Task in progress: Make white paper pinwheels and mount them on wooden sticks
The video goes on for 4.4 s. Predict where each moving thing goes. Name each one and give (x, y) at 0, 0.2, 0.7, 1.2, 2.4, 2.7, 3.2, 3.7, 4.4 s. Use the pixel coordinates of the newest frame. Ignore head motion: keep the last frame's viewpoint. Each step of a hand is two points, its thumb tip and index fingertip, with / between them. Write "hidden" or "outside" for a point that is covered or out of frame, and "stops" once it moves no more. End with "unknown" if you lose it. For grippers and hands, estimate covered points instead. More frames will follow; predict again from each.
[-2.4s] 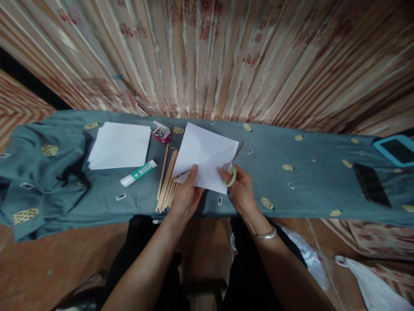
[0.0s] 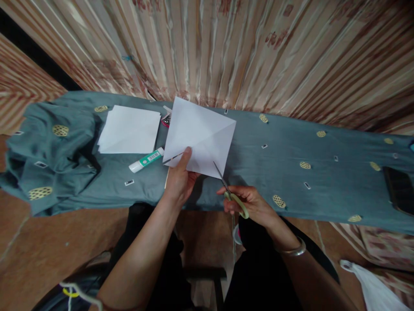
creased white paper square: (199, 140) (199, 140) (204, 142) (209, 145) (213, 148) (212, 148) (206, 142) (212, 147) (227, 166)
green-handled scissors: (228, 190) (228, 190) (228, 189) (230, 188) (231, 187) (231, 187) (229, 190) (260, 163) (265, 157)
left hand: (192, 147)/(190, 143) (192, 147)/(189, 142) (196, 150)/(194, 144) (201, 152)/(196, 145) (205, 155)/(201, 148) (205, 154)/(201, 148) (196, 151)/(195, 145) (204, 154)/(198, 146) (218, 170)/(216, 169)
right hand: (224, 204)/(218, 194) (223, 204)/(217, 194) (223, 202)/(217, 193) (224, 200)/(217, 193) (223, 200)/(219, 194) (222, 200)/(220, 192) (222, 204)/(219, 195) (247, 173)/(245, 163) (249, 169)/(249, 157)

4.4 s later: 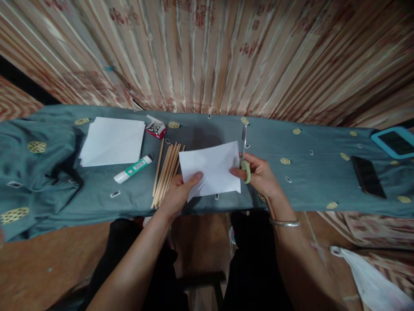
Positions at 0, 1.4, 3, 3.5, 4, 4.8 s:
creased white paper square: (211, 169) (190, 149) (191, 149) (191, 149) (191, 149) (218, 185)
green-handled scissors: (245, 157) (200, 185) (202, 184) (202, 184) (203, 185) (248, 160)
left hand: (202, 173)/(201, 173) (180, 155)/(183, 153) (183, 157)/(191, 161) (183, 157)/(193, 161) (183, 155)/(189, 158) (209, 181)/(207, 185)
right hand: (231, 170)/(231, 159) (193, 197)/(195, 194) (194, 194)/(198, 195) (193, 195)/(197, 195) (193, 195)/(194, 194) (235, 167)/(235, 161)

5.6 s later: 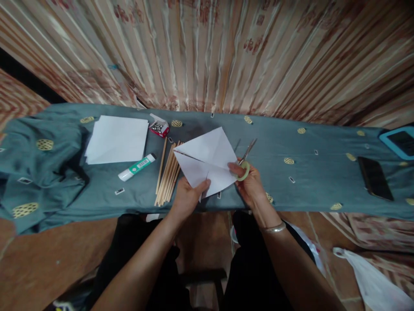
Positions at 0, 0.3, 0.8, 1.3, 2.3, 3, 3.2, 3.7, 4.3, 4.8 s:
creased white paper square: (208, 162) (210, 165) (202, 158) (176, 149) (186, 151) (185, 151) (185, 151) (185, 151) (190, 153) (189, 152)
green-handled scissors: (243, 162) (243, 165) (233, 162) (215, 196) stops
left hand: (212, 181)/(207, 177) (203, 178)/(200, 172) (203, 163)/(196, 153) (178, 154)/(172, 147) (194, 164)/(181, 147) (193, 166)/(183, 149) (193, 165)/(183, 150) (194, 166)/(182, 149) (197, 169)/(187, 154) (196, 169)/(186, 153)
right hand: (228, 164)/(233, 160) (225, 173)/(230, 167) (215, 168)/(220, 162) (209, 208)/(206, 204) (210, 203)/(207, 202) (209, 208)/(207, 203) (209, 209)/(207, 203) (210, 209)/(207, 201) (207, 206)/(207, 202) (208, 206)/(207, 200)

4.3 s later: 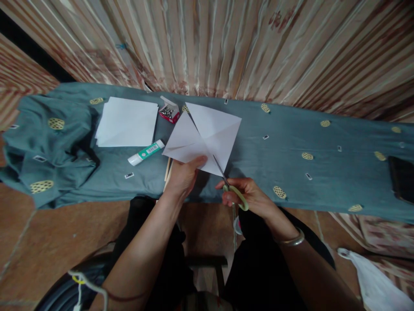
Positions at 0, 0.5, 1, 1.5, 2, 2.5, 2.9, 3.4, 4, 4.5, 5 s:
creased white paper square: (203, 139) (202, 138) (205, 142) (209, 144) (211, 144) (212, 145) (212, 145) (212, 144) (223, 165) (235, 156) (225, 160)
green-handled scissors: (228, 184) (227, 183) (227, 182) (229, 181) (230, 180) (230, 181) (230, 180) (230, 181) (280, 157) (272, 156) (259, 157)
left hand: (210, 157)/(199, 140) (209, 156)/(198, 140) (211, 158)/(199, 142) (214, 161)/(202, 143) (216, 162)/(202, 142) (216, 163)/(203, 146) (217, 163)/(202, 146) (216, 163)/(204, 145) (220, 179)/(211, 162) (215, 155)/(227, 154) (218, 165)/(224, 157)
right hand: (219, 196)/(217, 192) (220, 196)/(218, 191) (219, 194)/(217, 189) (219, 194)/(217, 187) (220, 194)/(217, 187) (219, 196)/(217, 186) (219, 197)/(218, 185) (219, 195)/(217, 189) (271, 161)/(263, 158) (255, 159)/(255, 157) (246, 158)/(249, 156)

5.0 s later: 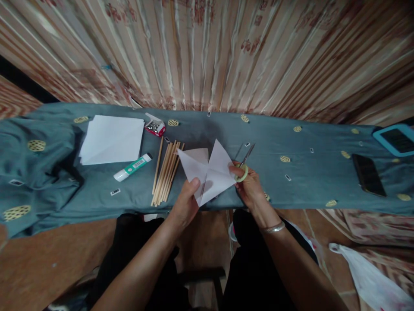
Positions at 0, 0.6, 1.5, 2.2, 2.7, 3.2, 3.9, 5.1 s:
creased white paper square: (209, 170) (216, 145) (179, 153) (183, 154) (183, 154) (183, 153) stops
green-handled scissors: (240, 165) (237, 165) (212, 196) stops
left hand: (199, 177)/(208, 167) (185, 164)/(198, 153) (169, 151)/(172, 147) (175, 154)/(179, 150) (173, 155)/(176, 147) (173, 155)/(177, 147) stops
right hand: (229, 167)/(232, 165) (225, 165)/(230, 164) (206, 206)/(204, 206) (205, 204)/(205, 206) (205, 207)/(203, 206) (204, 206)/(204, 207) (203, 209)/(205, 206) (201, 210)/(204, 203)

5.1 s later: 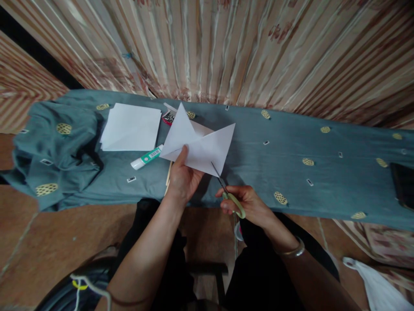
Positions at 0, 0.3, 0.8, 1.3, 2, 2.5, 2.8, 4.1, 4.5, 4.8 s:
creased white paper square: (197, 144) (202, 146) (204, 147) (207, 148) (210, 150) (211, 150) (211, 150) (227, 160) (225, 160) (223, 161)
green-handled scissors: (226, 191) (227, 189) (228, 188) (228, 186) (229, 186) (230, 185) (229, 186) (274, 161) stops
left hand: (187, 146)/(191, 137) (192, 148)/(197, 140) (194, 150)/(198, 140) (197, 152)/(204, 144) stops
right hand: (217, 205)/(218, 199) (219, 202)/(218, 198) (218, 202)/(218, 196) (217, 203)/(218, 194) (217, 198)/(215, 192) (217, 198)/(219, 193) (217, 199)/(219, 194) (256, 169)/(250, 157) (230, 172)/(226, 161) (225, 167)/(224, 154)

